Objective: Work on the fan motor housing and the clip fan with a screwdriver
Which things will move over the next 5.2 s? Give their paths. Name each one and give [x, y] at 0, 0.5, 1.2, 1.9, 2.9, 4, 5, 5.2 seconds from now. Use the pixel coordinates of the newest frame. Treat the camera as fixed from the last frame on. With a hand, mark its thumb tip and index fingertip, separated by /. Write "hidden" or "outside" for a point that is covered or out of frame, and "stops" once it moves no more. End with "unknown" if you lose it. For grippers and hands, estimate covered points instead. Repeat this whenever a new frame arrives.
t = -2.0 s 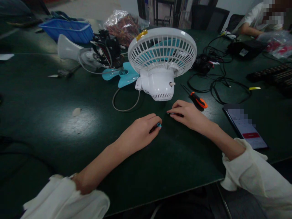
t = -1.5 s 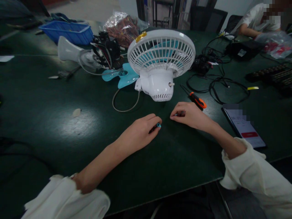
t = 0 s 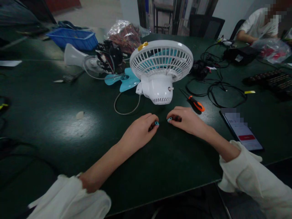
light blue stemmed knob: [170, 119] [170, 116] [178, 112] [165, 121] [162, 117] [165, 114] [182, 105] [181, 104]
round turquoise knob: [156, 123] [159, 123] [159, 123] [161, 121] [159, 117] [156, 114] [154, 122] [151, 121]
left hand: [157, 126]/[158, 125] [158, 126]/[160, 125] [159, 126]/[161, 125] [161, 125]/[162, 126] [159, 117]/[158, 116] [155, 115]/[156, 115] [155, 125]/[156, 125] [156, 124]/[155, 120]
right hand: [171, 121]/[167, 121] [171, 118]/[167, 118] [177, 115]/[174, 115] [167, 123]/[162, 123] [164, 116]/[161, 113] [169, 114]/[166, 110] [183, 105]/[178, 104] [182, 102]/[176, 102]

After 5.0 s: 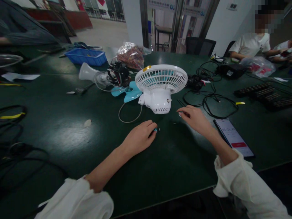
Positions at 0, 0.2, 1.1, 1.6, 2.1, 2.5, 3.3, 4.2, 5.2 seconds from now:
white clip fan head: [160, 88] [160, 88] [158, 85] [157, 92] [158, 93] [158, 92] [154, 96] stops
light blue stemmed knob: [180, 114] [179, 114] [174, 100] [169, 100] [168, 101] [168, 100] [165, 104] [164, 106] [164, 106]
left hand: [156, 133]/[156, 132] [157, 131]/[156, 128] [160, 102]/[164, 99] [139, 98]/[138, 94] [142, 97]/[141, 92] [144, 96]/[143, 91] [142, 102]/[138, 96] stops
right hand: [180, 114]/[177, 114] [180, 112]/[174, 112] [175, 100]/[177, 99] [171, 102]/[172, 98] [170, 102]/[170, 100] [170, 101]/[171, 99] [165, 113]/[168, 104] [168, 108]/[166, 105] [167, 107]/[164, 104]

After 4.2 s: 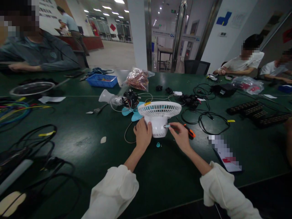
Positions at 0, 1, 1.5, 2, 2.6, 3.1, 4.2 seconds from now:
left hand: [149, 123]/[146, 118] [149, 123]/[146, 118] [150, 124]/[146, 117] [163, 134]/[166, 123] stops
right hand: [170, 128]/[169, 126] [170, 128]/[168, 125] [170, 128]/[168, 125] [169, 128]/[166, 126] [172, 127]/[171, 124] [170, 128]/[168, 124] [183, 124]/[182, 118]

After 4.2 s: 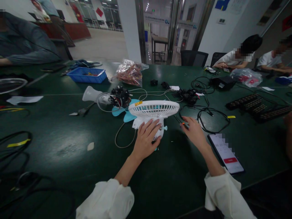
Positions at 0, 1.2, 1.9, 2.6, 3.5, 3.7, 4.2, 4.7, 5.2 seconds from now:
orange and black screwdriver: [185, 125] [185, 125] [185, 125] [185, 125] [185, 125] [187, 125] [189, 126] [200, 126] [195, 126]
left hand: [158, 137]/[161, 125] [159, 137]/[161, 125] [159, 137]/[161, 125] [159, 137]/[161, 125] [160, 135]/[163, 124] [166, 133]/[169, 126] stops
right hand: [181, 125]/[180, 118] [172, 132]/[173, 132] [169, 129]/[169, 128] [169, 129]/[167, 129] [172, 128]/[167, 129] [180, 125]/[175, 122] [187, 127]/[186, 122] [203, 124]/[204, 124] [199, 125]/[201, 123]

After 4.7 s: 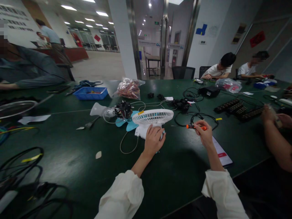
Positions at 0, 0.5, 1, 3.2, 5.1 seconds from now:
orange and black screwdriver: [192, 127] [187, 126] [185, 128] stops
right hand: [194, 125]/[195, 125] [190, 126]/[192, 124] [190, 126]/[190, 123] [191, 128]/[189, 125] [191, 127]/[189, 128]

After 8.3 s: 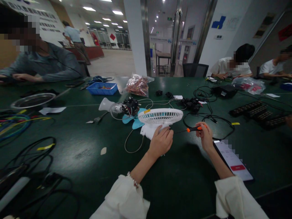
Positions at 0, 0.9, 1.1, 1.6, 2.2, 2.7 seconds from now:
white clip fan head: [159, 122] [159, 122] [158, 122] [159, 122] [158, 121] [160, 115]

